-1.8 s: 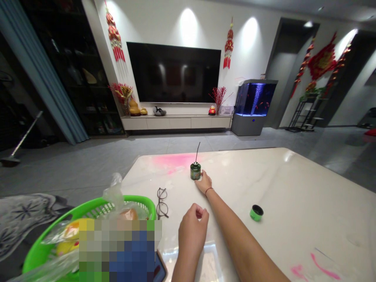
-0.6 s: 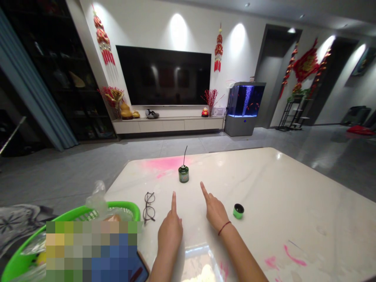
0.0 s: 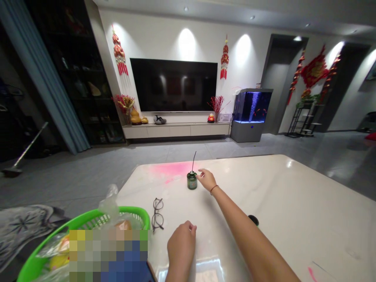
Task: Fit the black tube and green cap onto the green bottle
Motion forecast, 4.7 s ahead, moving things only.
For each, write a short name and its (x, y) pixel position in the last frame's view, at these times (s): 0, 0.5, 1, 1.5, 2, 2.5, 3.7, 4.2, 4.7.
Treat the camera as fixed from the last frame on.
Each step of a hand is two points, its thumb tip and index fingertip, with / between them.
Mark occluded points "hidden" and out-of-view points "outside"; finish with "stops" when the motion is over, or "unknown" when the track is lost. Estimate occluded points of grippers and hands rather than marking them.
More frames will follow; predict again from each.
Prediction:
green glass bottle: (192, 181) (192, 181) (192, 181) (192, 181) (192, 181) (192, 181) (195, 219) (196, 222) (197, 222)
thin black tube: (194, 161) (190, 164) (199, 151) (213, 205) (218, 198) stops
left hand: (193, 226)/(194, 232) (193, 227)/(194, 232) (195, 226)/(195, 231) (197, 225)/(197, 230) (198, 225)/(198, 230) (195, 227)/(194, 232) (188, 222)/(188, 215) (197, 220)/(193, 211) (200, 227)/(188, 210)
right hand: (197, 177)/(197, 171) (190, 173)/(190, 171) (197, 154)/(197, 154) (214, 202)/(215, 201) (218, 202)/(218, 195) (190, 183)/(195, 172) (191, 225)/(195, 209) (202, 233)/(204, 207) (239, 216)/(238, 216)

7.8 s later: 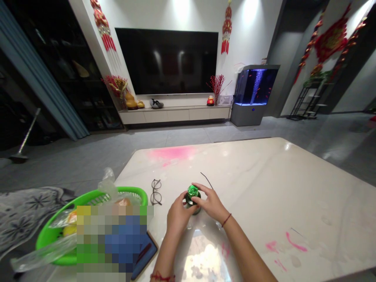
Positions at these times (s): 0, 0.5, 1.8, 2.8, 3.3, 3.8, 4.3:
green glass bottle: (193, 201) (192, 202) (201, 188) (208, 185) (208, 185) (204, 188) (208, 196)
shiny green cap: (193, 192) (193, 192) (201, 177) (207, 174) (207, 174) (203, 177) (207, 184)
thin black tube: (209, 182) (209, 182) (211, 184) (222, 190) (216, 189) stops
left hand: (197, 204)/(190, 192) (196, 209)/(185, 190) (201, 201)/(196, 186) (197, 185)/(196, 208) (187, 182)/(197, 182) (185, 184)/(196, 182) (192, 189)/(200, 187)
right hand: (193, 199)/(191, 184) (198, 195)/(200, 180) (214, 192)/(211, 191) (229, 183)/(233, 203) (212, 182)/(211, 184) (212, 183)/(205, 183) (215, 190)/(209, 193)

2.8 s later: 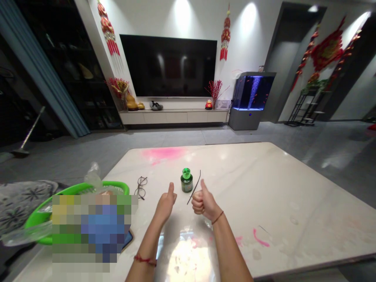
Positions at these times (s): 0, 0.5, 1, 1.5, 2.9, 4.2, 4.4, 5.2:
green glass bottle: (187, 184) (187, 184) (183, 187) (184, 194) (183, 204) (183, 203) (183, 203) (185, 201)
shiny green cap: (186, 174) (186, 174) (183, 177) (184, 183) (183, 193) (183, 193) (182, 193) (187, 190)
thin black tube: (195, 188) (195, 188) (194, 188) (193, 188) (187, 188) (175, 182) stops
left hand: (172, 183)/(169, 203) (167, 180)/(179, 181) (165, 182)/(179, 181) (170, 187)/(181, 186) (185, 208)/(181, 193) (187, 208)/(182, 193) (188, 208)/(181, 193) (190, 210)/(188, 195)
right hand: (202, 183)/(205, 201) (192, 182)/(192, 184) (192, 182)/(187, 183) (193, 189)/(189, 192) (195, 195)/(190, 199) (181, 198)/(183, 190) (181, 198)/(183, 190) (185, 193)/(187, 186)

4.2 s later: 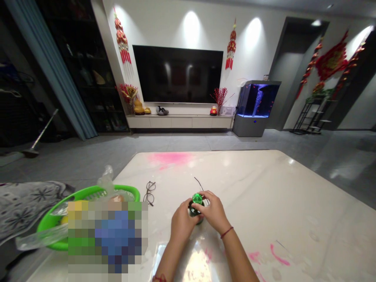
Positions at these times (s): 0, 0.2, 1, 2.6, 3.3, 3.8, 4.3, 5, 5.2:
green glass bottle: (196, 210) (195, 210) (198, 208) hidden (190, 212) (193, 214) (191, 211) (185, 210) (185, 210)
shiny green cap: (197, 200) (197, 199) (201, 196) (205, 200) (195, 193) (199, 195) (196, 193) (190, 192) (190, 191)
right hand: (194, 204)/(196, 196) (194, 204)/(196, 196) (199, 200)/(200, 192) (198, 198)/(199, 197) (196, 199)/(199, 182) (192, 204)/(196, 182) (196, 203)/(198, 186) stops

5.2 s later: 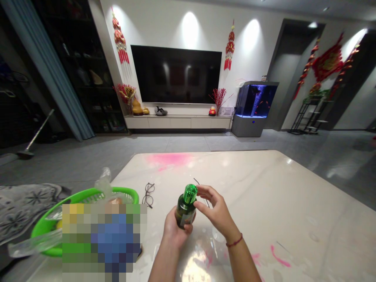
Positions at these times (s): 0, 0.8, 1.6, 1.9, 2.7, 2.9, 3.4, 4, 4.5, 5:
green glass bottle: (185, 212) (188, 214) (188, 215) (188, 213) (190, 215) (190, 215) (185, 212) (195, 218) (194, 216) (192, 213)
shiny green cap: (190, 193) (195, 194) (194, 195) (194, 194) (199, 197) (199, 196) (193, 192) (203, 198) (203, 196) (208, 191)
left hand: (185, 206)/(187, 205) (188, 205)/(191, 207) (188, 206)/(190, 208) (188, 206)/(191, 206) (189, 205)/(192, 208) (189, 205)/(192, 208) (185, 205)/(188, 205) (195, 207)/(198, 210) (193, 207)/(196, 210) (192, 206)/(195, 207)
right hand: (195, 204)/(196, 188) (193, 201)/(200, 183) (190, 204)/(201, 181) (192, 203)/(205, 178) (189, 204)/(202, 178) (189, 204)/(201, 179) (192, 204)/(201, 180) (191, 203)/(198, 185) (194, 199)/(198, 185) (201, 193)/(205, 179)

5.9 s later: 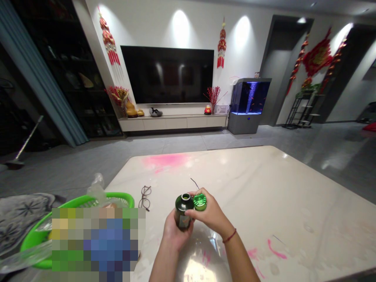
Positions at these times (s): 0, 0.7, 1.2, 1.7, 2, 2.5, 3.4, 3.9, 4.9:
green glass bottle: (184, 212) (189, 206) (188, 209) stops
left hand: (184, 206)/(186, 205) (181, 196)/(188, 195) (181, 200)/(187, 197) (176, 199)/(184, 199) (178, 201)/(185, 200) (177, 203)/(182, 201) (175, 205)/(178, 202) (178, 199)/(177, 196) (197, 205)/(195, 199)
right hand: (186, 214)/(191, 198) (191, 210)/(197, 195) (188, 214)/(192, 198) (186, 218)/(189, 203) (188, 218)/(189, 202) (192, 215)/(193, 202) (192, 215)/(193, 204) (196, 206)/(201, 203) (199, 212)/(199, 200)

